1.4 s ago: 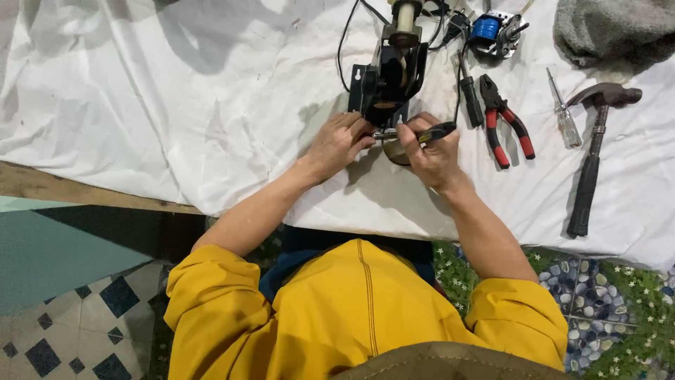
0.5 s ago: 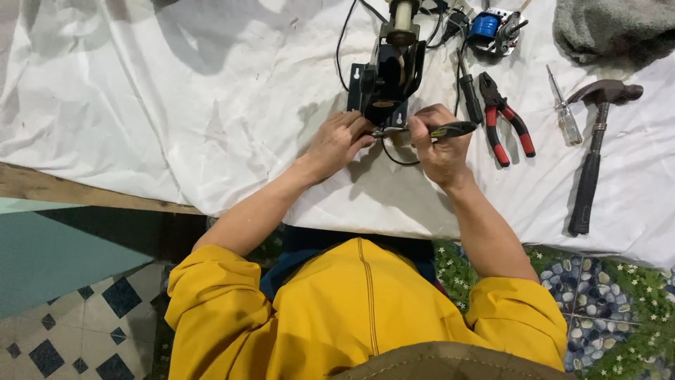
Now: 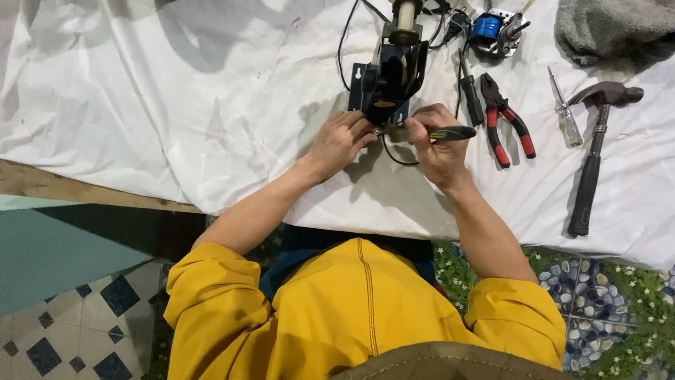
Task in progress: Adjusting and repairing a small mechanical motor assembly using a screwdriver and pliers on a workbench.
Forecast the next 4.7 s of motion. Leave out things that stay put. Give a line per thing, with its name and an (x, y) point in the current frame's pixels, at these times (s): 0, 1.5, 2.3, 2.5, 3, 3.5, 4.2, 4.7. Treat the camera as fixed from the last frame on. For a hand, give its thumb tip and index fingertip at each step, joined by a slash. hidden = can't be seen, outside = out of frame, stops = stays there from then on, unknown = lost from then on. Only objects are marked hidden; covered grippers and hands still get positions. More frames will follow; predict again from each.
paintbrush with black and yellow handle: (432, 134) (428, 133) (440, 128) (439, 125) (440, 127) (416, 141) (412, 141) (434, 135)
right hand: (410, 117)/(409, 130) (403, 120)/(406, 135) (417, 111)/(420, 128) (414, 112)/(420, 129) (423, 109)/(422, 127) (393, 128)/(400, 144) (389, 129)/(396, 143) (412, 118)/(412, 131)

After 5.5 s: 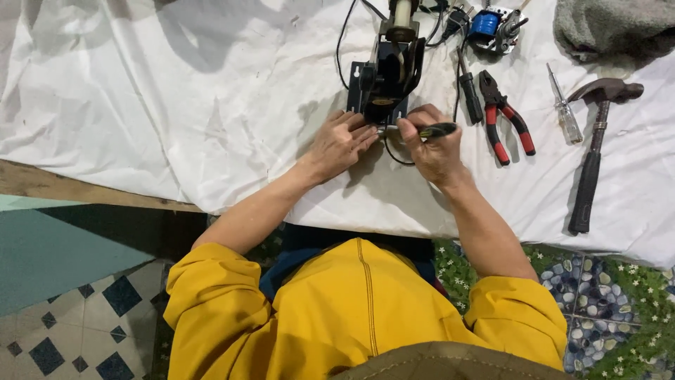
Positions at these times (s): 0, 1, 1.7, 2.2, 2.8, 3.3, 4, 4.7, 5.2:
paintbrush with black and yellow handle: (422, 133) (430, 126) (434, 125) (447, 116) (445, 127) stops
long metal bolt: (385, 129) (386, 128) (385, 129) (389, 129) (383, 128) (369, 131) (333, 67) (342, 72) (348, 74)
small metal nut: hidden hidden hidden hidden (412, 127) (407, 123) (430, 52) hidden hidden
left hand: (372, 136)/(376, 130) (374, 130)/(373, 129) (379, 133)/(371, 131) (378, 132)/(372, 130) (370, 130)/(368, 125) (363, 124)/(366, 120) (315, 56)/(320, 46) (328, 69)/(327, 58) (337, 74)/(328, 65)
right hand: (398, 118)/(402, 130) (402, 112)/(409, 126) (410, 107)/(416, 122) (424, 102)/(429, 122) (447, 94)/(487, 59) (408, 132)/(411, 124) (445, 45)/(443, 36) (435, 48)/(431, 45) (439, 52)/(435, 44)

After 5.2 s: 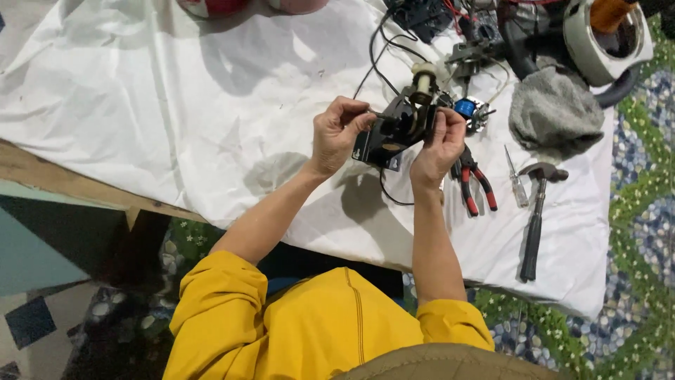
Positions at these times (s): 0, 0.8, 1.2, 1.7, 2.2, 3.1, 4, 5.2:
long metal bolt: (383, 116) (406, 120) (407, 120) (410, 121) stops
left hand: (374, 114)/(369, 106) (387, 117)/(390, 109) (386, 117)/(392, 109) (406, 148)/(391, 107) (401, 138)/(393, 108) (423, 125)/(400, 104) (420, 140)/(396, 97) (430, 139)/(400, 98)
right hand: (445, 116)/(443, 110) (443, 114)/(439, 109) (439, 114)/(437, 109) (456, 91)/(453, 89) (453, 78)/(450, 78) (448, 78)/(446, 82) (436, 79)/(439, 85) (449, 78)/(447, 86)

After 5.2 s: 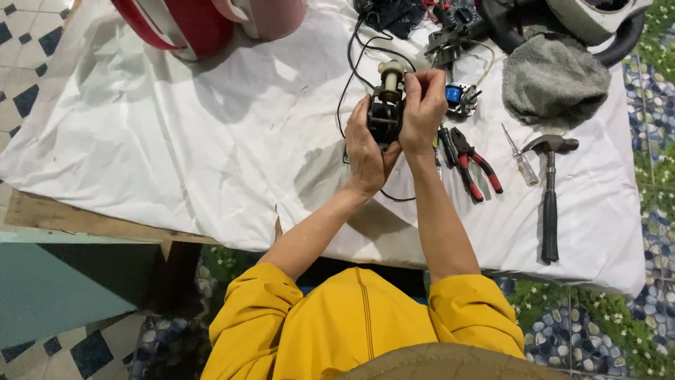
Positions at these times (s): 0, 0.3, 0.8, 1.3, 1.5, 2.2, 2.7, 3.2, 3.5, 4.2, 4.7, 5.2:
right hand: (412, 74)/(413, 81) (412, 89)/(413, 90) (405, 125)/(410, 118) (402, 126)/(406, 123) (401, 127)/(407, 121) (400, 128)/(403, 120) (402, 126)/(402, 119) (403, 128)/(402, 121) (407, 122)/(403, 130) (408, 120)/(402, 132) (410, 120)/(404, 129) (407, 122)/(407, 118)

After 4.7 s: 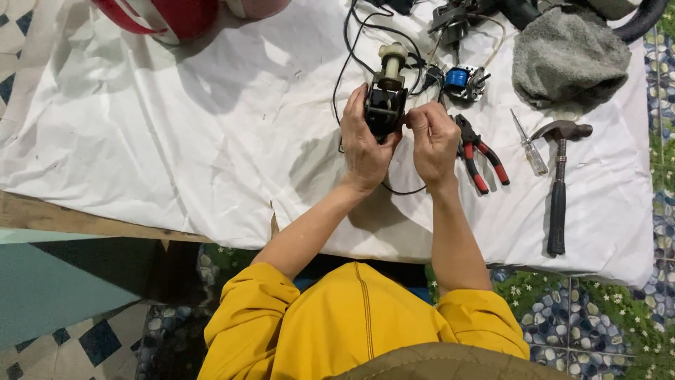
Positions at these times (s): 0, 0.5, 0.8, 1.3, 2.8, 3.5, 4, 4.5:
left hand: (395, 119)/(363, 90) (396, 118)/(362, 90) (395, 119)/(363, 90) (395, 120)/(362, 91) (370, 108)/(365, 107) (369, 116)/(366, 115) (367, 111)/(365, 113) (375, 127)/(365, 116)

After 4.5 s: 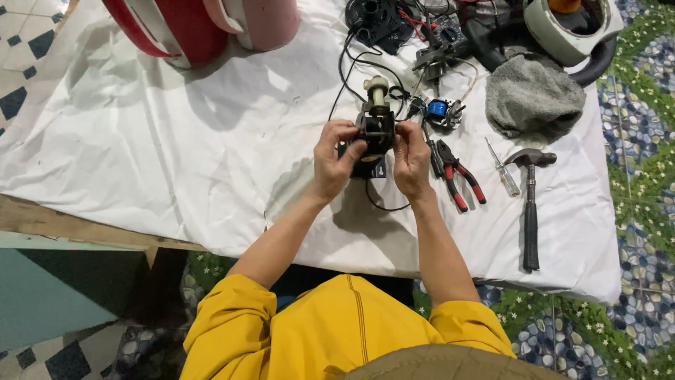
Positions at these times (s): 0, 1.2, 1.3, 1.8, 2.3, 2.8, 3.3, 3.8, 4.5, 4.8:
red and black pliers: (456, 172) (456, 172) (456, 172) (456, 172) (456, 172) (456, 169) (417, 194) (396, 182) stops
left hand: (365, 141)/(356, 132) (368, 140)/(358, 134) (367, 139)/(359, 134) (372, 147)/(355, 130) (378, 154)/(355, 127) stops
right hand: (403, 133)/(395, 130) (398, 132)/(390, 134) (400, 130)/(391, 132) (400, 131)/(391, 130) (428, 145)/(436, 141) (450, 184)/(456, 190) (406, 200)/(400, 183) (388, 186)/(382, 179) (383, 181)/(385, 185) (385, 188)/(384, 187)

